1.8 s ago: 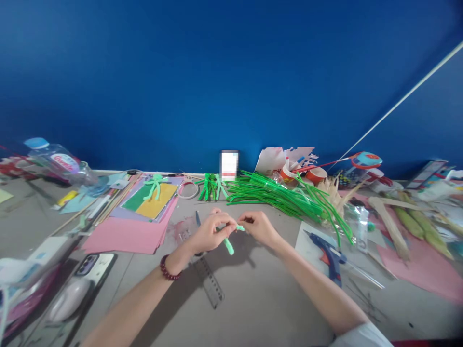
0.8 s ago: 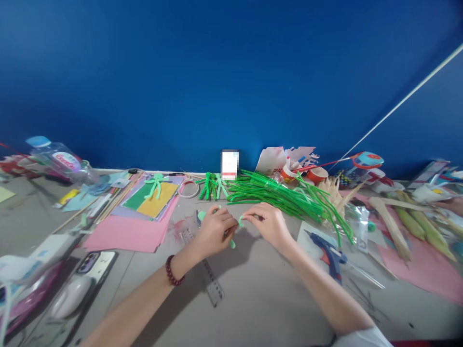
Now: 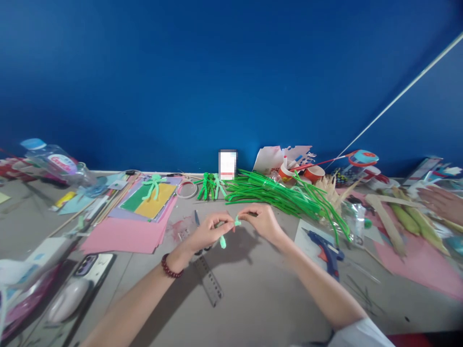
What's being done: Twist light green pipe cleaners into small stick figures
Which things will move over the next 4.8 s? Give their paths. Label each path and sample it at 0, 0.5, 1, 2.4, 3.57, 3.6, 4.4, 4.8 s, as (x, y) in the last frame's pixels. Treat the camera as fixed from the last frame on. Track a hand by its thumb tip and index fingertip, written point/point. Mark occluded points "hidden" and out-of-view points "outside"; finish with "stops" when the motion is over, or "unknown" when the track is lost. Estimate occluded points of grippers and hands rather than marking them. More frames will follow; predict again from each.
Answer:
light green pipe cleaner stick figure: (224, 231) (221, 223) (225, 231) (227, 221) (229, 219) (229, 219) (228, 225) (227, 223)
left hand: (234, 222)/(233, 234) (225, 215)/(227, 221) (234, 222)/(233, 232) (223, 214)/(226, 219) (224, 216)/(224, 221) (224, 216)/(224, 220) (233, 221)/(236, 223) (230, 217)/(231, 220)

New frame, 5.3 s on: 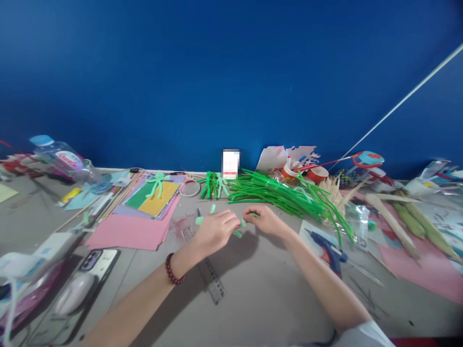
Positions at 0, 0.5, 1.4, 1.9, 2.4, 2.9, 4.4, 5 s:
light green pipe cleaner stick figure: (224, 224) (223, 220) (227, 219) (223, 220) (225, 219) (225, 210) (236, 209) (226, 211)
left hand: (234, 223)/(237, 229) (229, 215)/(233, 215) (234, 219)/(236, 211) (233, 221)/(235, 216) (227, 214)/(234, 215) (232, 209)/(236, 209) (235, 219)/(232, 218) (233, 218)/(240, 217)
right hand: (242, 217)/(243, 222) (238, 221)/(232, 210) (240, 213)/(236, 211) (241, 215)/(236, 208) (238, 218)/(235, 215) (234, 219)/(232, 218) (245, 207)/(243, 212) (243, 212)/(241, 218)

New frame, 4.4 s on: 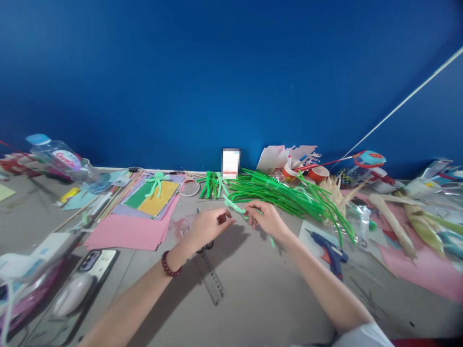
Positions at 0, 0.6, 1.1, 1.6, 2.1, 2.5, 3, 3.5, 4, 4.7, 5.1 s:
light green pipe cleaner stick figure: (236, 209) (226, 211) (216, 213) (222, 215) (219, 212) (220, 214) (223, 215) (228, 216) (220, 217) stops
left hand: (235, 219)/(232, 218) (233, 218)/(240, 217) (229, 218)/(233, 217) (233, 214)/(234, 218) (231, 221)/(236, 222) (230, 212)/(230, 216) (236, 217)/(235, 222) (235, 217)/(238, 216) (233, 221)/(236, 227) (229, 214)/(231, 219) (231, 214)/(233, 216)
right hand: (246, 207)/(244, 212) (244, 212)/(242, 218) (239, 217)/(238, 221) (236, 218)/(236, 223) (242, 216)/(241, 221) (237, 221)/(233, 224) (242, 213)/(239, 217) (245, 209)/(242, 213) (243, 213)/(241, 218) (238, 219)/(234, 223) (236, 219)/(234, 210)

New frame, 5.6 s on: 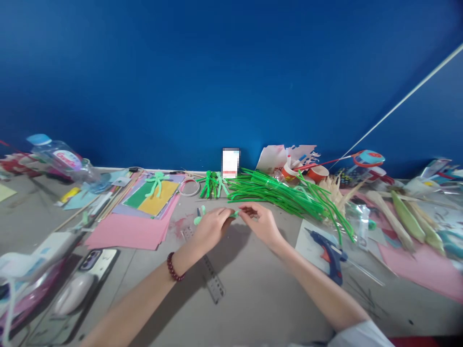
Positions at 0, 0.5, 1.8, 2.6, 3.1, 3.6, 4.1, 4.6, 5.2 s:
light green pipe cleaner stick figure: (220, 217) (221, 217) (231, 220) (232, 215) (232, 216) (230, 218) (226, 220) (223, 219) (222, 219)
left hand: (231, 219)/(236, 217) (232, 220)/(239, 218) (231, 219)/(241, 219) (233, 214)/(237, 219) (234, 215)/(238, 219) (235, 213)/(237, 212) (232, 214)/(235, 219) (231, 221)/(240, 225) (235, 222)/(241, 225)
right hand: (240, 213)/(238, 209) (242, 217)/(237, 214) (242, 218)/(239, 222) (242, 212)/(241, 216) (242, 215)/(240, 208) (238, 215)/(238, 213) (238, 217)/(239, 217) stops

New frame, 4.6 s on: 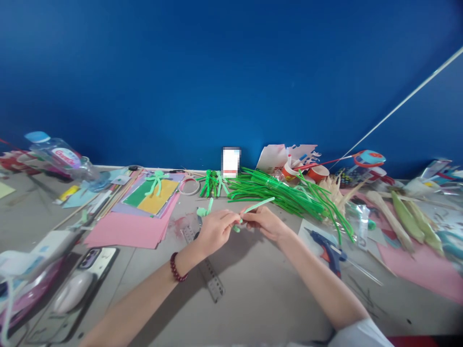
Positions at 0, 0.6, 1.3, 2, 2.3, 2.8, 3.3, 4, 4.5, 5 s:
left hand: (231, 220)/(240, 224) (234, 222)/(241, 224) (231, 212)/(232, 215) (237, 214)/(235, 216) (237, 215)/(234, 218) (232, 215)/(234, 217) (231, 215)/(236, 214) (228, 209)/(230, 213) (235, 220)/(238, 228) (232, 220)/(236, 224)

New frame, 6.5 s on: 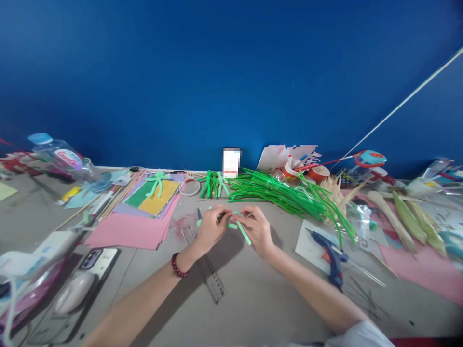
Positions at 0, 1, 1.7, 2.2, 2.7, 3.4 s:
light green pipe cleaner stick figure: (225, 222) (218, 217) (229, 223) (226, 231) (230, 227) (229, 223)
left hand: (231, 213)/(233, 217) (228, 220)/(236, 217) (235, 213)/(235, 219) (241, 222)/(238, 225) (242, 221)/(239, 225) (225, 202)/(229, 203)
right hand: (239, 220)/(231, 218) (237, 220)/(238, 221) (237, 216)/(234, 211) (239, 216)/(237, 219) (241, 213)/(240, 216) (246, 206)/(244, 209)

